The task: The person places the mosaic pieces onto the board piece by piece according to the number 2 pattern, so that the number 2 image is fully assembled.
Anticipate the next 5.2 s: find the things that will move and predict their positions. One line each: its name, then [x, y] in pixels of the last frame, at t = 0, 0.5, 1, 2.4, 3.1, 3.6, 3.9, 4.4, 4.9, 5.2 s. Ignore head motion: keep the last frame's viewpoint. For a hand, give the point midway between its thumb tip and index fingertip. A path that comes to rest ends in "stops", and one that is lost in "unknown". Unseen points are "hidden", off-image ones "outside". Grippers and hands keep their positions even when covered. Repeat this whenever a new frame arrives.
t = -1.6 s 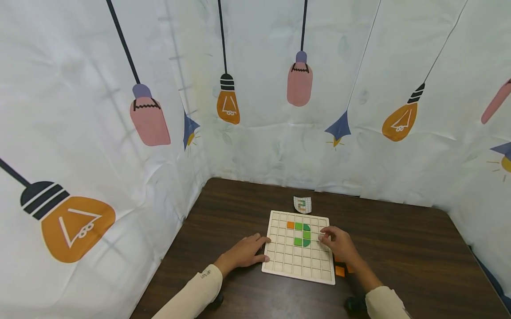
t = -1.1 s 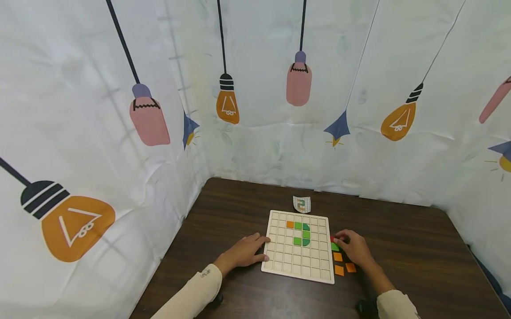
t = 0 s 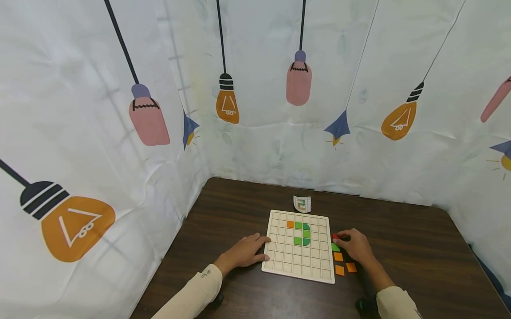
red quarter-circle mosaic tile: [335, 237] [335, 235] [336, 235] [328, 233] [321, 237] [317, 237] [315, 238] [310, 237] [302, 236] [298, 237]
right hand: [331, 241] [330, 240] [329, 240] [322, 239] [314, 240] [310, 240] [307, 241] [303, 241] [295, 241] [290, 241]

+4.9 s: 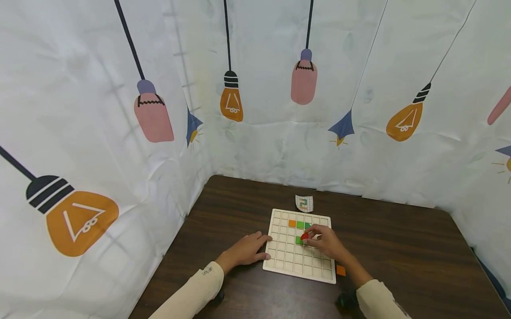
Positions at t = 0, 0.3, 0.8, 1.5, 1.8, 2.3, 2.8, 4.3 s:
red quarter-circle mosaic tile: [304, 236] [300, 236] [294, 238] stops
right hand: [297, 241] [292, 240] [286, 242] [284, 243] [284, 243] [283, 243] [282, 243] [326, 245]

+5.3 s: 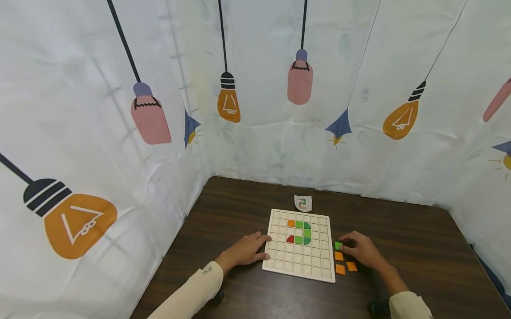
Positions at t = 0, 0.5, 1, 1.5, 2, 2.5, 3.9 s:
light green square mosaic tile: [339, 246] [339, 246] [339, 246] [340, 245] [342, 243] [339, 241] [312, 241]
right hand: [334, 248] [334, 249] [333, 248] [334, 250] [335, 249] [335, 246] [306, 244]

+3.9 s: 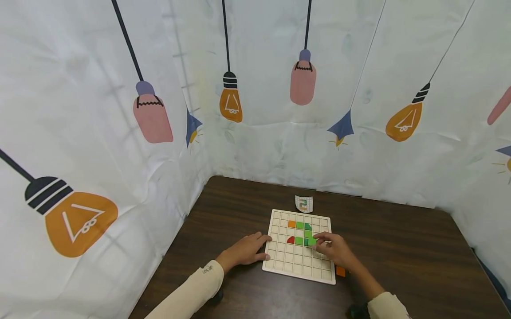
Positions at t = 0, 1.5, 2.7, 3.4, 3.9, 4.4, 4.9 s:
light green square mosaic tile: [312, 242] [290, 249] stops
right hand: [307, 246] [283, 253] [282, 251] [282, 252] [293, 251] [322, 258] [346, 268]

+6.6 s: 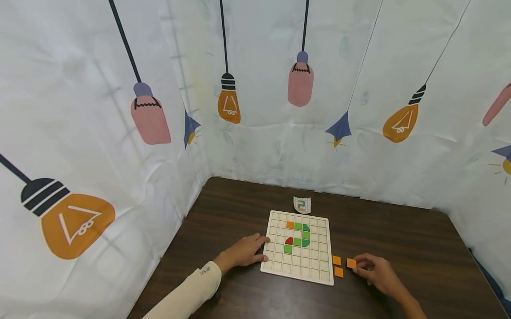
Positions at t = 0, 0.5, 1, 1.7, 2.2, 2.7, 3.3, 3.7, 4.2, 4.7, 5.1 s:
orange square mosaic tile: [351, 263] [345, 260] [337, 257] [322, 252] [310, 251] [301, 254] [291, 257] [287, 257] stops
right hand: [349, 270] [341, 264] [333, 261] [317, 255] [306, 255] [295, 259] [286, 262] [281, 262] stops

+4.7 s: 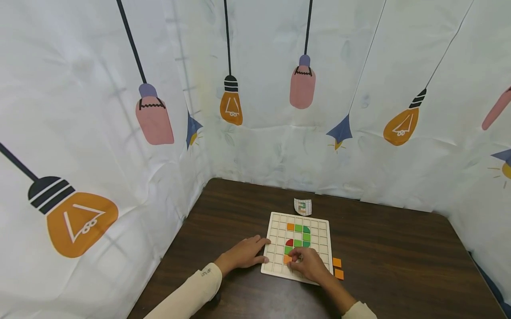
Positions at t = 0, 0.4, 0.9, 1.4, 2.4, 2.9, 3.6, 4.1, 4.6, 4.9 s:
orange square mosaic tile: [339, 274] [339, 274] [339, 274] [339, 274] [339, 274] [339, 274] [340, 270] [337, 261] [326, 258] [317, 259]
right hand: [281, 264] [280, 263] [281, 263] [298, 266] [331, 281] [332, 278] [334, 276] [331, 266] [320, 263] [311, 263]

